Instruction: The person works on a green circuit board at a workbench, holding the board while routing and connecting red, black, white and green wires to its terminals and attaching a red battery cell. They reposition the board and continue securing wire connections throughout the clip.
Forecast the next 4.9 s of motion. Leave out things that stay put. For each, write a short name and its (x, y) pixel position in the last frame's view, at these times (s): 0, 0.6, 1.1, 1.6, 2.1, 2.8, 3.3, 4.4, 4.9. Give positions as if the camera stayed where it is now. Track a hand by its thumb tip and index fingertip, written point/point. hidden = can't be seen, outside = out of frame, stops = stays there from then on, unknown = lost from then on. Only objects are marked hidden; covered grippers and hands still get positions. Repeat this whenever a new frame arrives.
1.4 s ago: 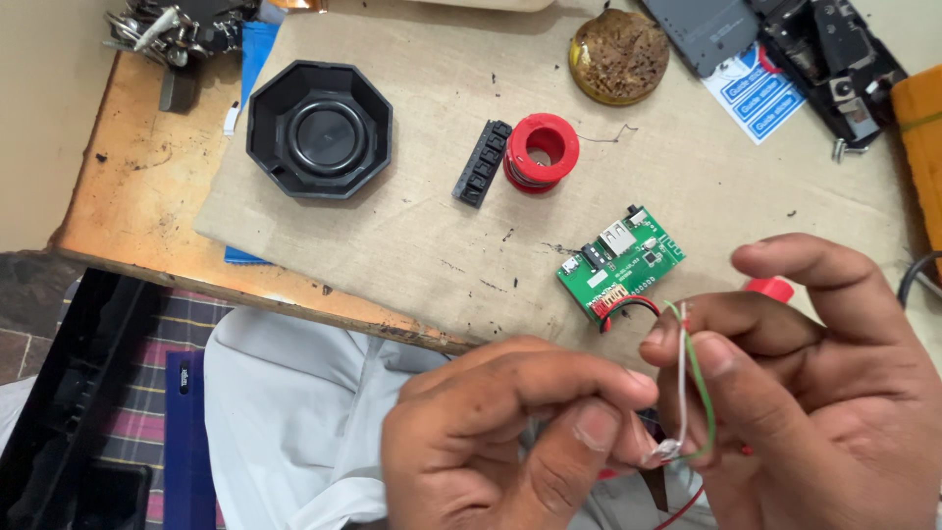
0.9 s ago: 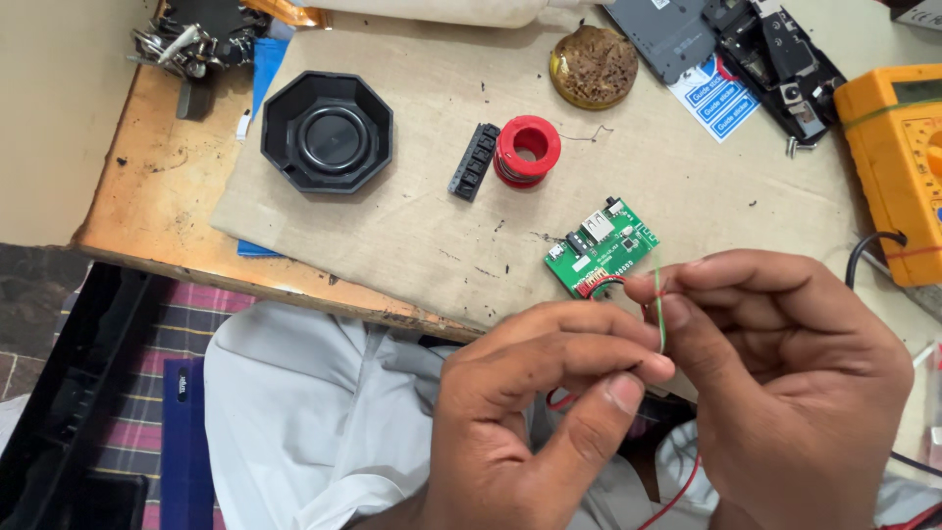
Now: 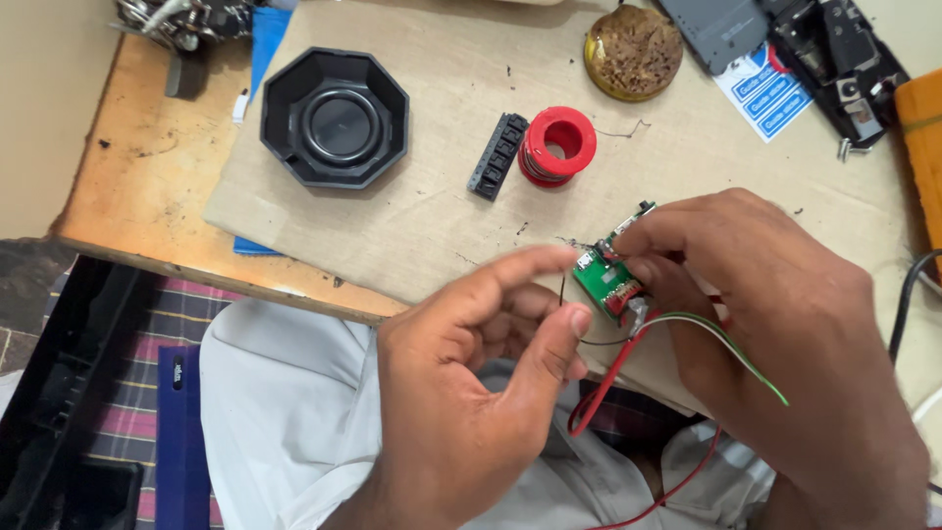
green circuit board: (615, 265) (618, 261) (603, 270) (631, 295) (635, 300) (626, 285) (640, 279) stops
bundle of red, black, white and green wires: (639, 327) (639, 322) (618, 326) (637, 342) (641, 351) (628, 337) (640, 333) (639, 337) (630, 354)
left hand: (581, 319)/(574, 259) (582, 303)/(578, 272) (560, 302)/(558, 270) (597, 314)/(596, 294) (602, 318)/(601, 278) (584, 298)/(588, 271) (600, 297)/(606, 268) (588, 331)/(604, 283) (608, 321)/(624, 299)
right hand: (676, 301)/(632, 239) (672, 325)/(626, 260) (648, 305)/(610, 246) (679, 272)/(677, 259) (669, 280)/(660, 261) (654, 281)/(648, 260) (668, 272)/(676, 258) (686, 306)/(683, 275) (679, 328)/(667, 273)

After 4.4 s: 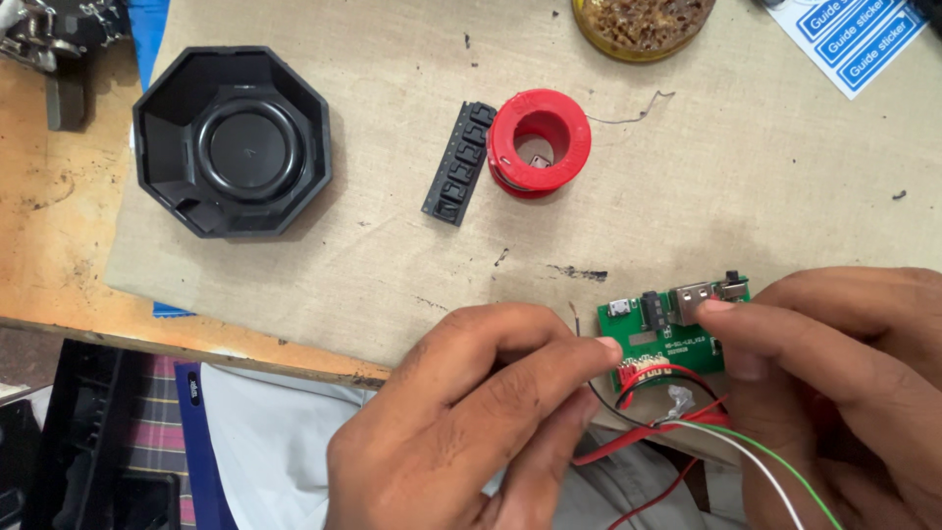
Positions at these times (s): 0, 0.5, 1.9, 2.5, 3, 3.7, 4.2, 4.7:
green circuit board: (673, 331) (671, 328) (670, 324) (673, 327) (668, 326) (646, 326) (644, 328) (623, 343)
bundle of red, black, white and green wires: (659, 424) (651, 430) (651, 431) (658, 434) (661, 440) (633, 420) (643, 420) (662, 422)
left hand: (590, 406)/(608, 347) (616, 395)/(635, 377) (633, 377)/(619, 388) (635, 369)/(619, 376) (615, 385)/(602, 384) (607, 384)/(581, 380) (602, 380)/(571, 380) (604, 384)/(584, 372)
right hand: (731, 341)/(725, 306) (722, 371)/(703, 304) (703, 429)/(723, 351) (683, 391)/(718, 350) (678, 429)/(690, 371) (652, 359)/(695, 345) (681, 356)/(673, 319) (697, 356)/(710, 317)

